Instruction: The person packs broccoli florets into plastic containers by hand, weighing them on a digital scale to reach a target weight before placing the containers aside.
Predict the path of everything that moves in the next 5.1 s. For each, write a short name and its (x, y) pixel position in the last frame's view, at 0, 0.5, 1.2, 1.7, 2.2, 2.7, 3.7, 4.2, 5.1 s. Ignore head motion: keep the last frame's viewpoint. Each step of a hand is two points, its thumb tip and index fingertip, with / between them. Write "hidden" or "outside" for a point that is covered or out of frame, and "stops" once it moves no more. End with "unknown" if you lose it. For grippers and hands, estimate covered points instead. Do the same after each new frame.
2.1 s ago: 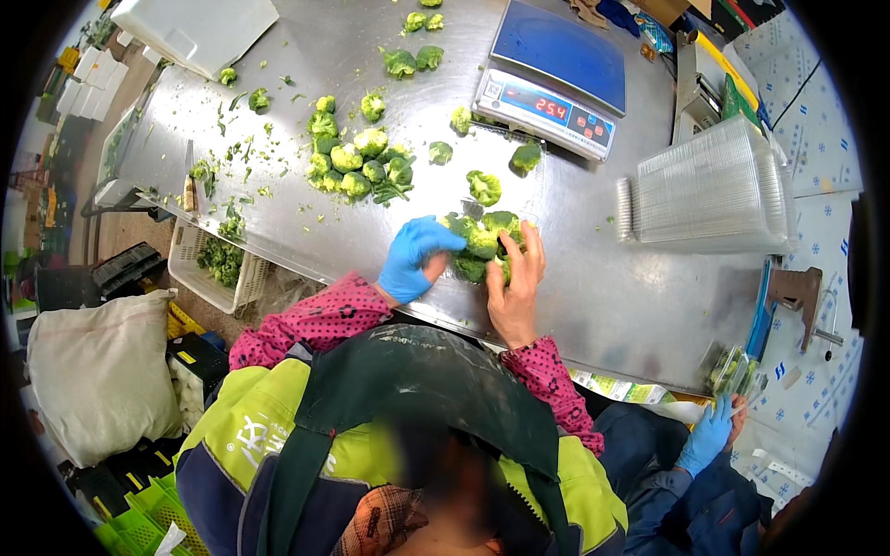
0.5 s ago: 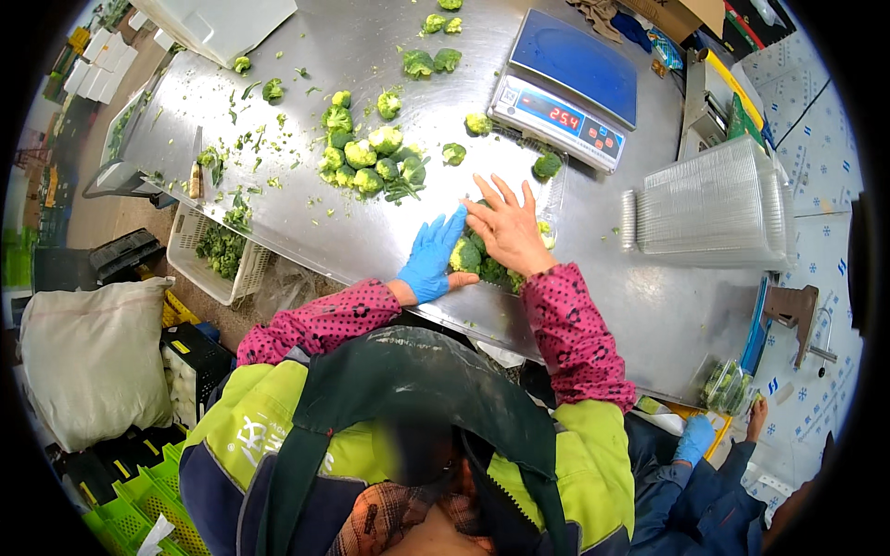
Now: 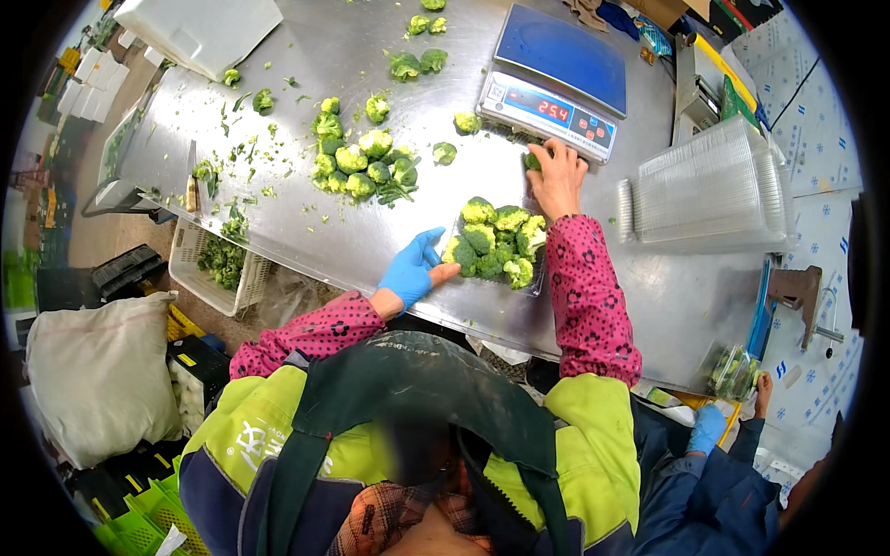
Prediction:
clear plastic clamshell container: (501, 234) (501, 227) (497, 230) (565, 91) (574, 49) (574, 49) (574, 47) (559, 95) (518, 191)
dark green broccoli floret: (534, 161) (516, 228) (509, 226) (575, 95) (587, 48) (587, 48) (588, 47) (580, 95) hidden
small pale green broccoli floret: (444, 153) (444, 153) (444, 153) (444, 153) (444, 153) (433, 158) (583, 64) hidden hidden
left hand: (456, 270)/(441, 230) (454, 270)/(447, 236) (447, 265)/(442, 234) (510, 114)/(500, 92) (515, 95)/(507, 62) (417, 232)/(427, 227) (501, 98)/(495, 71) (515, 120)/(514, 107) (478, 225)/(482, 204)
right hand: (534, 175)/(533, 147) (543, 221)/(565, 190) (568, 192)/(560, 182) (631, 78)/(635, 64) (648, 75)/(651, 72) (430, 172)/(431, 153) (593, 65)/(608, 49) (582, 134)/(605, 113) (499, 233)/(517, 223)

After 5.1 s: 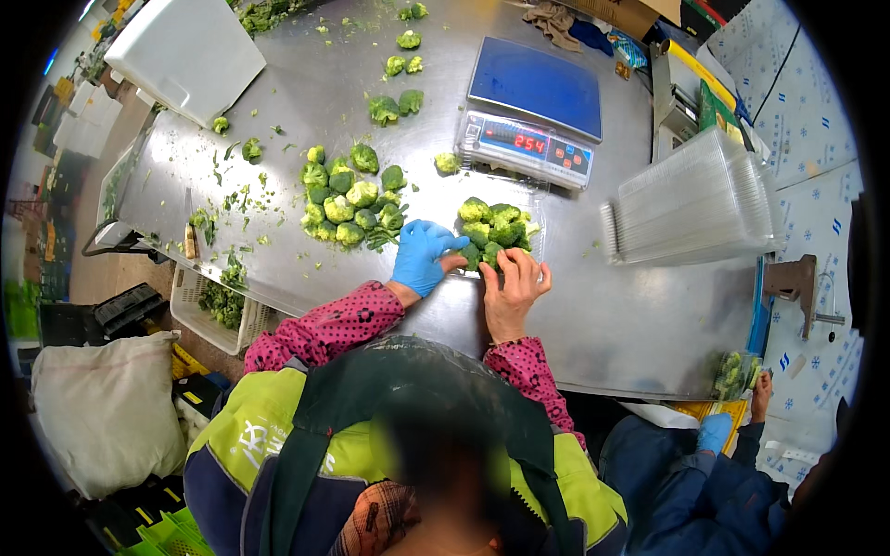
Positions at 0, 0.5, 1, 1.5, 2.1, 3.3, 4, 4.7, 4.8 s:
clear plastic clamshell container: (499, 225) (498, 225) (494, 234) (491, 240) (496, 229) (499, 225) (662, 341) (677, 335) (677, 335)
left hand: (463, 261)/(466, 241) (439, 249)/(440, 241) (453, 263)/(443, 248) (453, 270)/(443, 256) (479, 286)/(467, 279) (473, 258)/(468, 213) (481, 295)/(490, 275) (423, 287)/(428, 273) (415, 287)/(419, 273)
right hand: (484, 267)/(500, 257) (580, 156)/(561, 157) (543, 258)/(536, 253) (535, 261)/(536, 258) (495, 276)/(493, 284) (521, 277)/(521, 272) (664, 376)/(676, 385) (736, 201)/(737, 205) (746, 195)/(745, 198)

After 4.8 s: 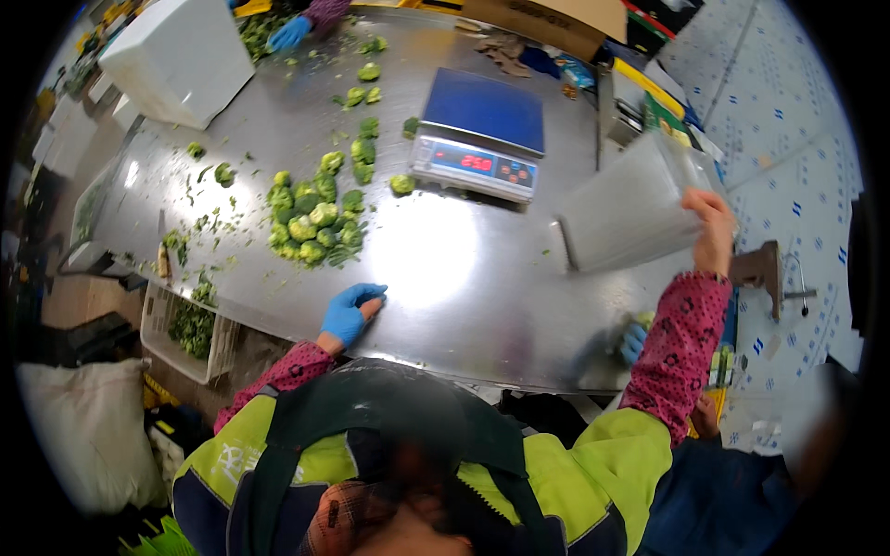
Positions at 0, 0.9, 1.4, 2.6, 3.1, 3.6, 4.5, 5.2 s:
clear plastic clamshell container: (687, 174) (460, 256) (441, 271) stops
large handful of broccoli florets: (311, 222) (311, 222) (326, 221) (445, 307) (425, 295) (427, 283) (424, 309) (424, 309)
small handful of broccoli florets: hidden (365, 150) (365, 150) (365, 150) (365, 150) (365, 150) (376, 148) (391, 161)
left hand: (379, 302)/(383, 289) (314, 262)/(295, 189) (318, 256)/(325, 184) (414, 339)/(449, 267) (407, 310)/(424, 258) (380, 278)/(385, 247) (369, 166)/(372, 129) (386, 188)/(394, 147)
right hand: (694, 193)/(693, 197) (437, 321)/(439, 285) (352, 257)/(337, 182) (449, 355)/(500, 291) (453, 289)/(488, 264) (427, 287)/(443, 253) (401, 186)/(404, 159) (392, 189)/(409, 138)

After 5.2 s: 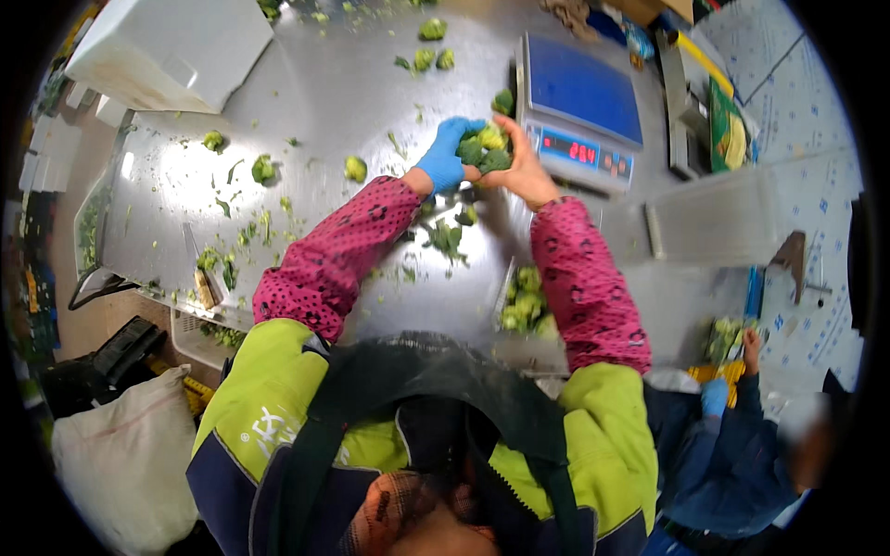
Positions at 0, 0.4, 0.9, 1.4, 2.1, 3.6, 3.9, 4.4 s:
clear plastic clamshell container: (534, 281) (534, 281) (534, 281) (583, 270) (610, 87) (604, 83) (604, 83) (581, 193)
small handful of broccoli florets: (485, 149) (553, 304) (557, 295) (583, 287) (611, 91) (611, 94) (611, 94) (599, 213)
left hand: (474, 177)/(478, 127) (516, 337)/(555, 281) (538, 342)/(544, 264) (562, 322)/(564, 242) (605, 109)/(581, 47) (472, 268)/(468, 217) (557, 91)/(544, 52) (561, 217)/(554, 175)
right hand: (485, 180)/(498, 118) (539, 333)/(578, 282) (574, 303)/(598, 271) (621, 268)/(626, 241) (651, 72)/(639, 62) (647, 208)/(640, 192) (672, 102)/(665, 92) (618, 209)/(610, 191)

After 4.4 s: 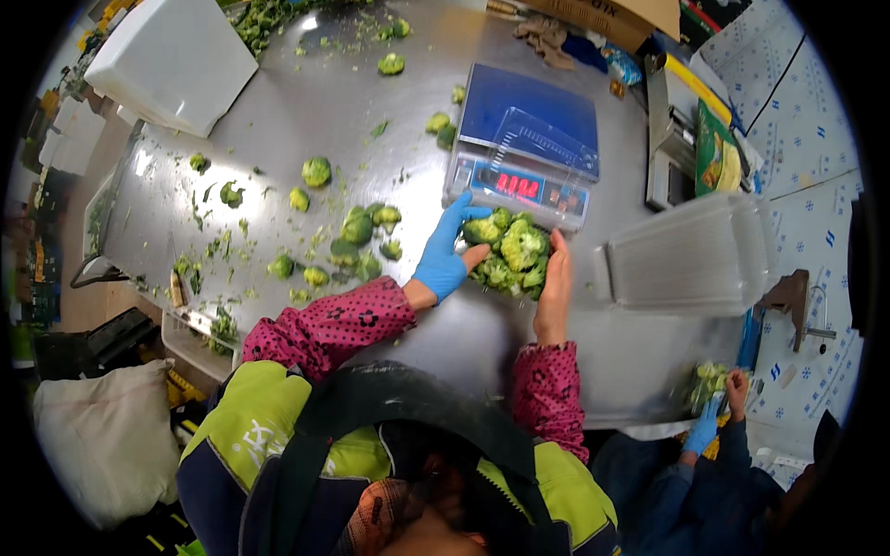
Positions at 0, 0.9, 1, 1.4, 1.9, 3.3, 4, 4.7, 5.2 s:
clear plastic clamshell container: (515, 229) (482, 283) (485, 283) (494, 285) (489, 281) (515, 287) (513, 282) (505, 280) (628, 380)
small handful of broccoli florets: (512, 250) (500, 333) (500, 333) (500, 333) (505, 307) (513, 297) (508, 288) (509, 286) (631, 383)
left hand: (488, 254)/(482, 210) (431, 273)/(430, 247) (442, 279)/(438, 245) (427, 281)/(428, 264) (444, 314)/(429, 280) (448, 359)/(438, 373) (413, 331)/(408, 345) (429, 335)/(425, 346) (432, 330)/(429, 343)
right hand: (557, 247)/(557, 229) (543, 277)/(552, 256) (567, 251)/(560, 237) (533, 306)/(554, 286) (535, 306)/(530, 310) (507, 347)/(517, 339) (526, 339)/(529, 335) (532, 332)/(531, 326) (636, 419)/(631, 415)

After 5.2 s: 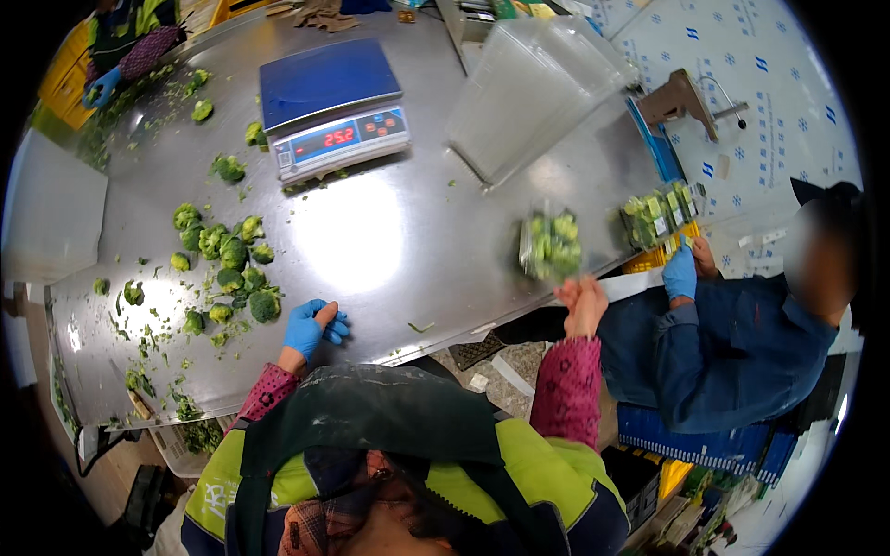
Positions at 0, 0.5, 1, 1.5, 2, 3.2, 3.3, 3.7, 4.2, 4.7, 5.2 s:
clear plastic clamshell container: (551, 245) (562, 211) (562, 211) (562, 211) hidden hidden hidden hidden hidden hidden hidden
clear plastic clamshell container: (570, 53) (565, 54) (566, 54) (399, 192) (390, 235) stops
small handful of broccoli florets: (552, 245) (569, 211) (569, 211) hidden hidden hidden hidden hidden hidden hidden hidden
large handful of broccoli florets: (229, 256) (229, 256) (229, 256) (229, 256) (229, 256) (229, 261) (228, 263) (349, 286) (395, 295) (373, 278) (373, 278)
yellow-green broccoli floret: hidden hidden hidden hidden hidden hidden hidden (360, 252) (381, 249) (341, 210) (341, 210)
left hand: (335, 303)/(341, 316) (343, 307)/(349, 318) (329, 317)/(336, 327) (297, 331)/(306, 336) (254, 321)/(206, 284) (230, 280)/(216, 227) (229, 283)/(213, 229) (340, 317)/(339, 269) (384, 315)/(379, 264) (347, 287)/(340, 239) (355, 321)/(359, 308)
right hand: (583, 274)/(576, 274) (562, 88)/(565, 73) (569, 69)/(567, 80) (423, 270)/(425, 260) (325, 337)/(316, 295) (261, 282)/(243, 222) (264, 284)/(244, 221) (386, 314)/(367, 257) (396, 263)/(404, 225) (374, 243)/(371, 225) (355, 213)/(346, 196)

